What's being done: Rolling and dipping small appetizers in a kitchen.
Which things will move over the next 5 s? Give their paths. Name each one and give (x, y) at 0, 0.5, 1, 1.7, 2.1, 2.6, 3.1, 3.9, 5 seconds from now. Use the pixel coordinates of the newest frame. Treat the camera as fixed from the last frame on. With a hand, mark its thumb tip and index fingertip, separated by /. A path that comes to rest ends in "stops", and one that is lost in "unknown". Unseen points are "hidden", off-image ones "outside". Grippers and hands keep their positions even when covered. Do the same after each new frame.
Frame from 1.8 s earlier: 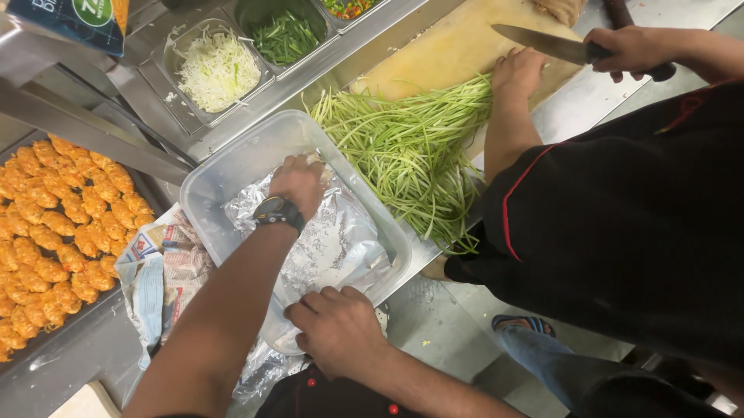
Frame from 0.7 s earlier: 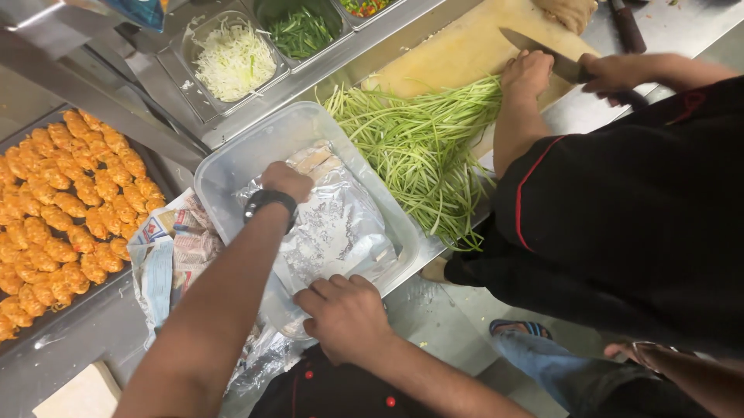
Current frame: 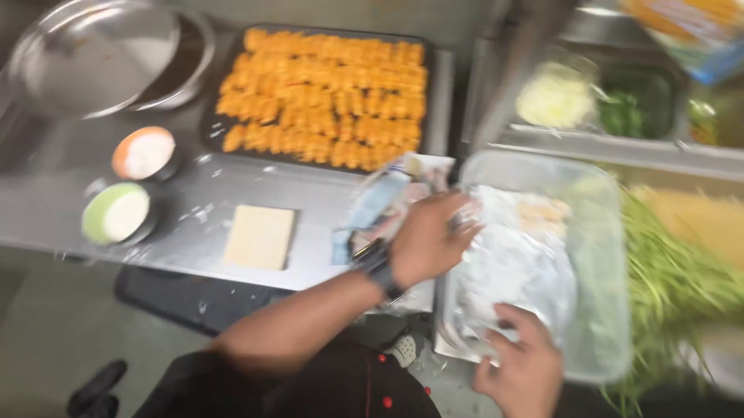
orange filling piece: (234, 138) (234, 138) (234, 138) (234, 138) (234, 138) (234, 138) (234, 138) (252, 133) (256, 260)
left hand: (474, 224)/(473, 206) (142, 283)/(139, 272) (113, 271)/(119, 268) (184, 270)/(189, 256) (224, 253)/(230, 238) (215, 247)/(217, 236) (214, 247)/(213, 237) (258, 146)/(256, 134) (253, 269)/(260, 253)
right hand: (487, 357)/(486, 333) (223, 268)/(200, 236) (149, 277)/(146, 246) (246, 275)/(247, 260) (251, 274)/(253, 255) (257, 282)/(256, 269) (252, 284)/(250, 276) (294, 280)/(283, 269) (278, 272)/(271, 255)

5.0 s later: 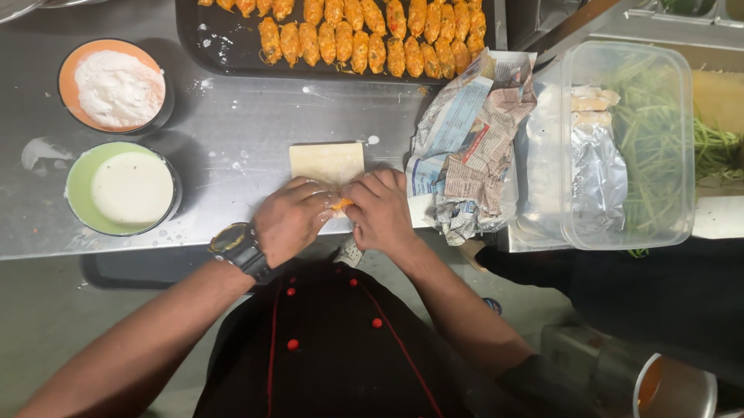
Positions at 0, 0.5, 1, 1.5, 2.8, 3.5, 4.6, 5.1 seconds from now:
orange filling piece: (339, 204) (335, 198) (331, 195) (316, 199) (330, 172) hidden hidden hidden
square pastry wrapper: (327, 170) (327, 170) (327, 170) (311, 178) (323, 169) (326, 162) (324, 155) (322, 154)
left hand: (332, 214)/(338, 195) (321, 212)/(327, 200) (320, 206)/(320, 192) (297, 228)/(297, 215) (321, 186)/(321, 177) (317, 179)/(314, 169) (321, 175)/(316, 166) (320, 173)/(317, 160)
right hand: (352, 211)/(346, 194) (355, 210)/(345, 196) (359, 221)/(357, 207) (359, 215)/(352, 207) (358, 196)/(353, 188) (342, 181)/(328, 164) (343, 180)/(328, 157) (343, 169)/(329, 157)

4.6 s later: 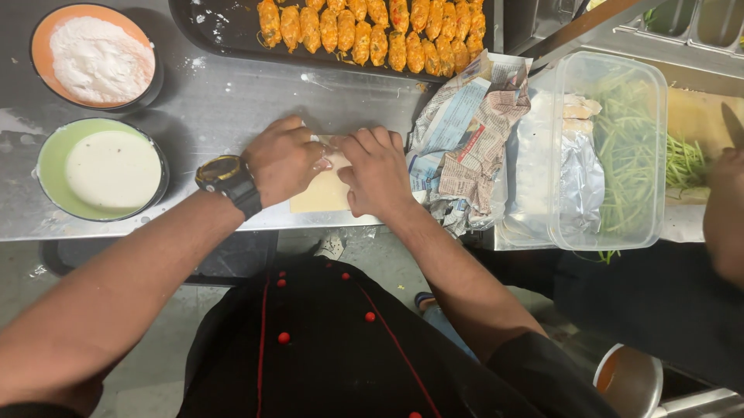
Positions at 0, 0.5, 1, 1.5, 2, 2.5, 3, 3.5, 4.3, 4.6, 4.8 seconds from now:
square pastry wrapper: (331, 149) (330, 147) (324, 144) (327, 151) (324, 149) (326, 134) (308, 166) (186, 287) (110, 264) (95, 262) (101, 243)
left hand: (326, 168)/(321, 159) (325, 166)/(323, 153) (310, 162)/(311, 152) (319, 170)/(320, 150) (317, 162)/(317, 141) (324, 153)/(330, 88) (316, 184)/(324, 165) (190, 248)/(201, 242) (143, 253)/(143, 253) (122, 245)/(119, 236) (122, 233)/(113, 229)
right hand: (348, 175)/(336, 151) (349, 164)/(336, 150) (347, 165)/(337, 152) (347, 167)/(336, 149) (344, 155)/(338, 142) (347, 151)/(335, 136) (343, 159)/(323, 147) (260, 213)/(230, 200) (191, 229)/(143, 194) (194, 237)/(140, 207) (168, 249)/(131, 245)

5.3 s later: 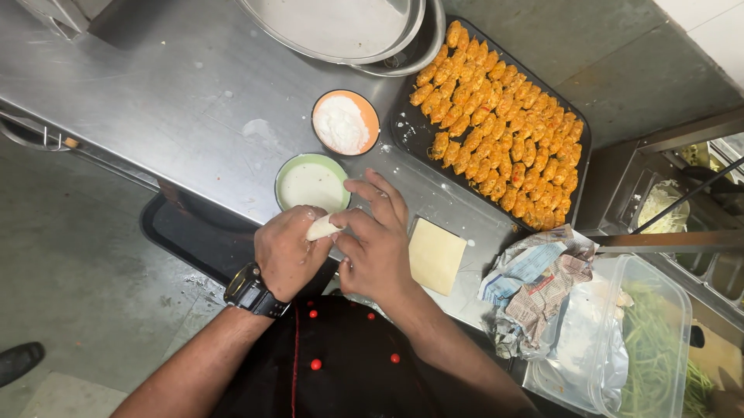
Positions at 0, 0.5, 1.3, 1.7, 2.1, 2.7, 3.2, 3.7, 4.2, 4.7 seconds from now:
square pastry wrapper: (322, 228) (315, 219) (310, 226) (271, 235) (291, 234) (303, 228) (302, 227) (299, 230) (284, 249) (295, 239)
left hand: (334, 229)/(324, 219) (337, 215)/(328, 207) (329, 226)/(320, 220) (295, 238)/(289, 224) (310, 234)/(303, 216) (317, 235)/(317, 213) (318, 234)/(318, 214) (315, 238)/(312, 212) (280, 228)/(302, 217) (311, 251)/(311, 220)
right hand: (347, 253)/(339, 236) (325, 276)/(329, 213) (338, 274)/(334, 260) (334, 256)/(316, 211) (330, 268)/(323, 257) (335, 273)/(328, 261) (336, 271)/(332, 260) (336, 270)/(334, 258) (340, 260)/(324, 216) (340, 252)/(337, 241)

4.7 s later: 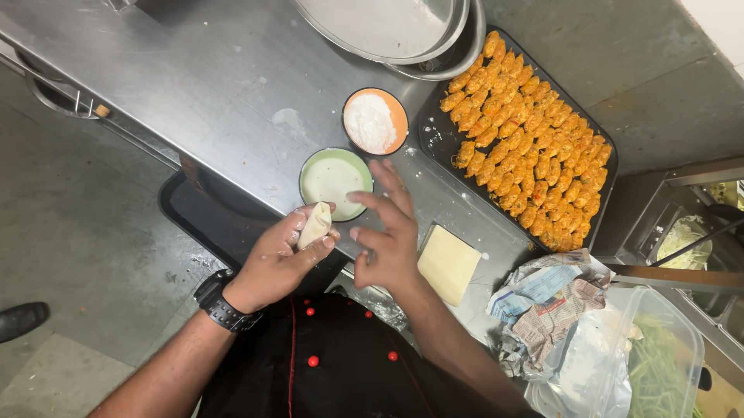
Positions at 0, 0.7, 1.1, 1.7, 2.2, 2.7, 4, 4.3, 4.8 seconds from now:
square pastry wrapper: (315, 228) (337, 247) (336, 247) (334, 239) (337, 246) (338, 243) (347, 256) (348, 263) (305, 203)
left hand: (330, 242)/(333, 211) (345, 266)/(357, 253) (342, 266)/(358, 248) (346, 255)/(351, 237) (353, 260)/(357, 246) (352, 250)/(354, 226) (357, 281)/(352, 218) (330, 262)/(349, 236) (321, 216)/(325, 202)
right hand: (358, 247)/(358, 236) (361, 254)/(358, 240) (362, 245)/(358, 234) (358, 260)/(344, 225) (366, 259)/(353, 234) (364, 268)/(370, 258) (376, 277)/(360, 263) (374, 266)/(363, 251) (356, 260)/(352, 229)

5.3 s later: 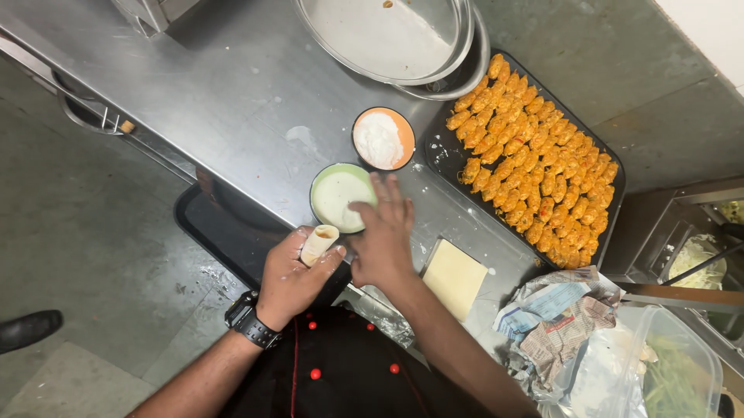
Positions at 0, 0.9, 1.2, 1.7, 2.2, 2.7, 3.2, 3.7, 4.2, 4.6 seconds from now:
square pastry wrapper: (317, 245) (346, 243) (345, 250) (317, 245) (330, 240) (340, 237) (332, 237) (331, 235) (324, 244) (326, 244)
left hand: (340, 251)/(333, 236) (366, 258)/(366, 246) (360, 262)/(364, 249) (335, 260)/(329, 241) (344, 250)/(345, 232) (346, 248)/(354, 232) (343, 244)/(349, 229) (341, 245)/(346, 220) (325, 242)/(339, 231) (323, 235)/(338, 224)
right hand: (358, 255)/(352, 222) (362, 295)/(370, 281) (361, 294)/(357, 267) (356, 272)/(346, 220) (357, 281)/(357, 269) (359, 296)/(364, 270) (351, 284)/(349, 266) (353, 289)/(352, 273) (364, 255)/(355, 207) (362, 260)/(366, 250)

